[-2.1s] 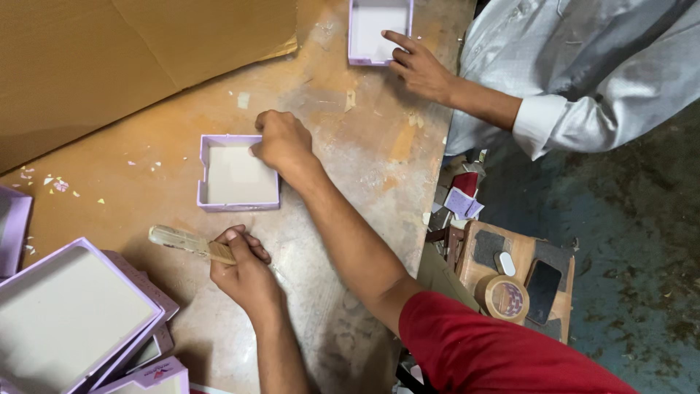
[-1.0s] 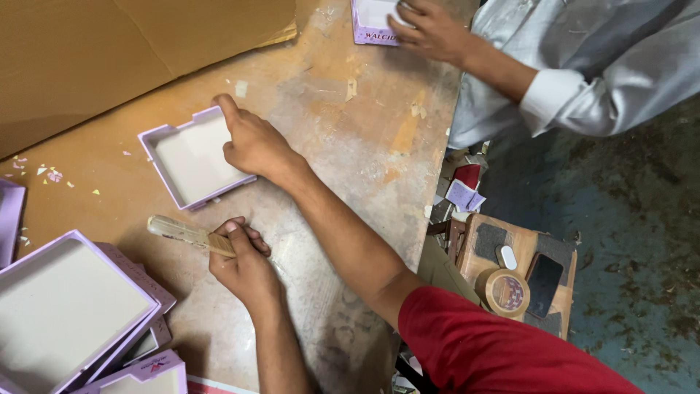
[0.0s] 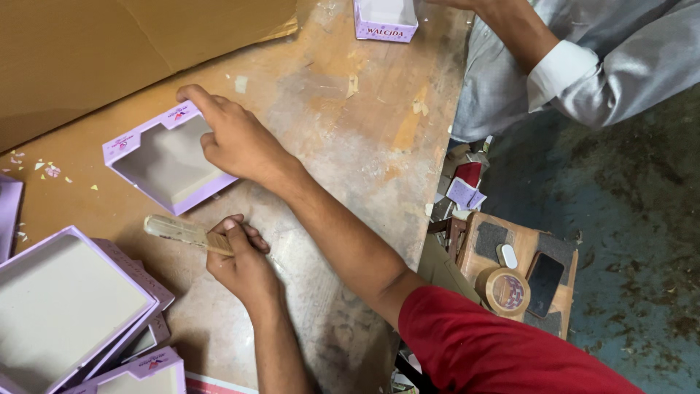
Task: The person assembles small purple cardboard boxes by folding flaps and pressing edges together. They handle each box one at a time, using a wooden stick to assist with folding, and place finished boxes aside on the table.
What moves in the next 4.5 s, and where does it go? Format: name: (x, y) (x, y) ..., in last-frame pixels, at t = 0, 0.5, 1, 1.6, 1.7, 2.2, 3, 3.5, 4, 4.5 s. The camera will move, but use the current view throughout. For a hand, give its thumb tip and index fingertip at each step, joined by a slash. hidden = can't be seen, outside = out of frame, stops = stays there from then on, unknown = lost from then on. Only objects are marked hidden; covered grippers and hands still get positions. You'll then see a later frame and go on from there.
small purple notched cardboard box: (171, 156) (159, 175) (139, 194) (168, 199) (168, 198) (181, 195) (193, 205) (199, 203) (209, 206) (207, 205)
flat wooden stick: (194, 236) (203, 245) (219, 247) (223, 234) (222, 236) (254, 229) (260, 226) stops
left hand: (229, 219)/(241, 221) (245, 220)/(247, 219) (241, 219)/(230, 203) (237, 217)/(226, 202) (235, 219)/(226, 203) (246, 233)/(227, 211) (251, 235)/(244, 215) (250, 236)/(243, 218) (250, 230)/(245, 220) (251, 230)/(244, 219)
right hand: (211, 136)/(182, 92) (197, 154)/(161, 110) (175, 171)/(141, 136) (196, 170)/(148, 142) (194, 167)/(146, 139) (195, 176)/(152, 140) (214, 199)/(187, 155) (237, 210)/(205, 177) (242, 209)/(211, 187) (242, 212)/(214, 188)

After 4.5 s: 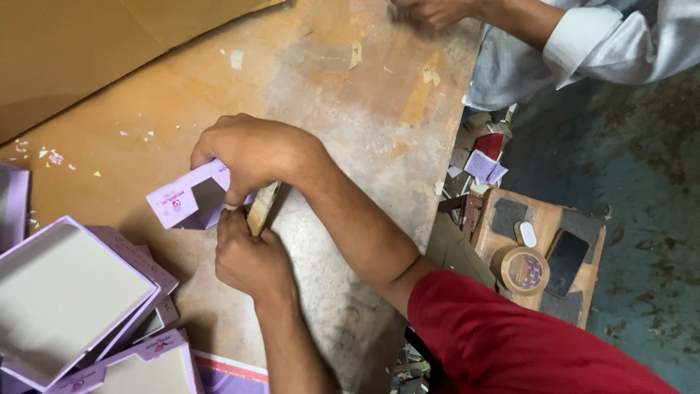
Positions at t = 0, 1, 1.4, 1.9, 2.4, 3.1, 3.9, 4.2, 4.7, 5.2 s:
small purple notched cardboard box: (199, 196) (194, 191) (195, 191) (195, 196) (210, 189) (225, 199) (221, 198) stops
flat wooden stick: (261, 210) (255, 215) (255, 216) (259, 216) (240, 221) (258, 223) stops
left hand: (248, 219)/(240, 208) (247, 227)/(234, 204) (251, 230)/(233, 198) (252, 220)/(244, 204) (242, 234)/(218, 213) (248, 239)/(230, 219) (251, 239)/(229, 214) stops
right hand: (237, 203)/(205, 177) (229, 208)/(217, 178) (233, 204)/(218, 177) (234, 206)/(216, 180) (239, 204)/(215, 166) (259, 98)/(214, 107) (241, 177)/(169, 175) (267, 176)/(170, 174) (283, 203)/(180, 178) (279, 202)/(175, 178)

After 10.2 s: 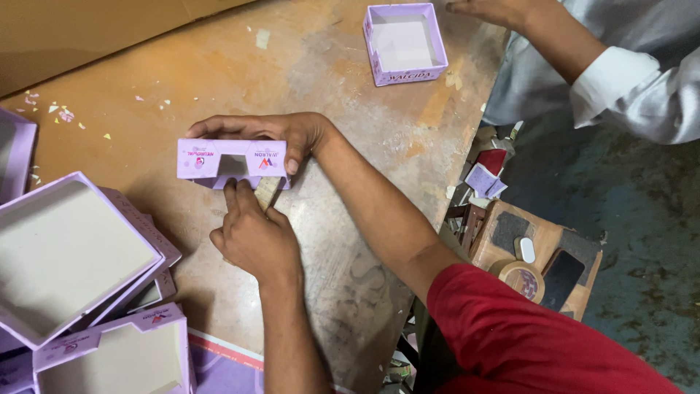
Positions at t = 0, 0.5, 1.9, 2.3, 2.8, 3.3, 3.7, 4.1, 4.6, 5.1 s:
small purple notched cardboard box: (232, 162) (232, 163) (235, 166) (236, 165) (236, 167) (237, 168) (236, 166) (244, 172) (244, 171) (263, 167)
flat wooden stick: (266, 195) (266, 195) (268, 197) (268, 196) (269, 195) (269, 196) (269, 193) (274, 197) (257, 224) (254, 210)
left hand: (260, 207)/(241, 183) (262, 210)/(241, 184) (262, 210)/(243, 186) (265, 212)/(244, 185) (268, 210)/(244, 186) (269, 209)/(246, 184) (270, 208)/(246, 183) (267, 212)/(248, 190) (271, 201)/(245, 175) (270, 188)/(242, 165)
right hand: (295, 173)/(198, 138) (294, 173)/(192, 139) (296, 176)/(194, 140) (295, 173)/(195, 142) (295, 171)/(195, 143) (296, 173)/(197, 145) (296, 172)/(198, 143) (301, 176)/(206, 144) (283, 140)/(218, 132) (292, 139)/(236, 127)

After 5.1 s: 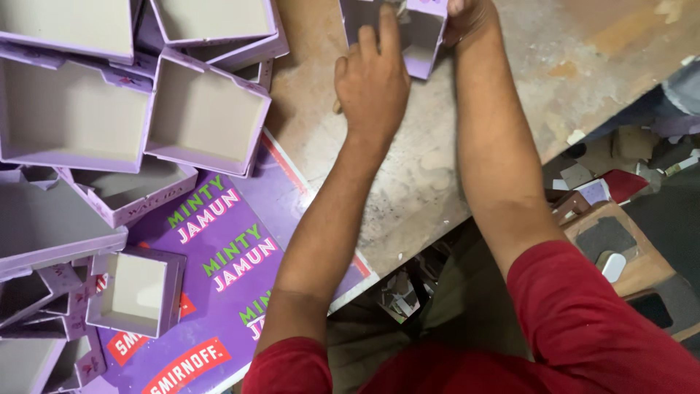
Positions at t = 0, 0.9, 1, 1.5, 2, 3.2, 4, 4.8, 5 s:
small purple notched cardboard box: (395, 27) (380, 29) (378, 32) (407, 36) (408, 27) (411, 23) outside (474, 84) (487, 121)
flat wooden stick: (366, 63) (341, 80) (338, 90) (380, 118) (388, 111) (362, 99) (371, 58) (434, 130) (441, 163)
left hand: (391, 51)/(384, 4) (346, 73)/(338, 52) (347, 72)/(340, 53) (396, 99)/(392, 74) (404, 92)/(400, 77) (365, 92)/(357, 67) (385, 58)/(368, 8) (484, 81)/(472, 107) (501, 115)/(478, 130)
right hand: (441, 11)/outside (434, 28)/outside (433, 35)/(382, 1) (467, 49)/outside (472, 38)/outside outside outside (457, 161)/(515, 10) (463, 177)/(506, 39)

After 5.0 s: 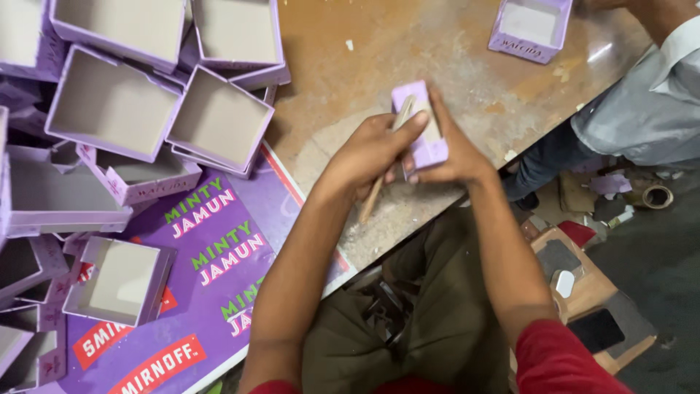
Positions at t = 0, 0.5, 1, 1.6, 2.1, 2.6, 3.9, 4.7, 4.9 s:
small purple notched cardboard box: (420, 129) (419, 144) (416, 141) (416, 132) (383, 134) (375, 121) (363, 134) (363, 138) (360, 140)
flat wooden stick: (388, 156) (363, 132) (377, 136) (360, 131) (335, 171) (327, 160) (294, 155) (385, 229) (352, 190)
left hand: (423, 115)/(413, 132) (379, 118)/(397, 89) (400, 123)/(407, 95) (392, 121)/(381, 107) (349, 171)/(367, 165) (327, 175)/(331, 137) (310, 142)/(302, 116) (397, 215)/(399, 191) (364, 178)/(361, 155)
right hand: (411, 178)/(428, 78) (418, 192)/(418, 95) (419, 186)/(415, 93) (403, 181)/(438, 83) (430, 141)/(421, 100) (410, 124)/(409, 97) (369, 177)/(392, 125) (369, 180)/(390, 128) (366, 180)/(390, 131)

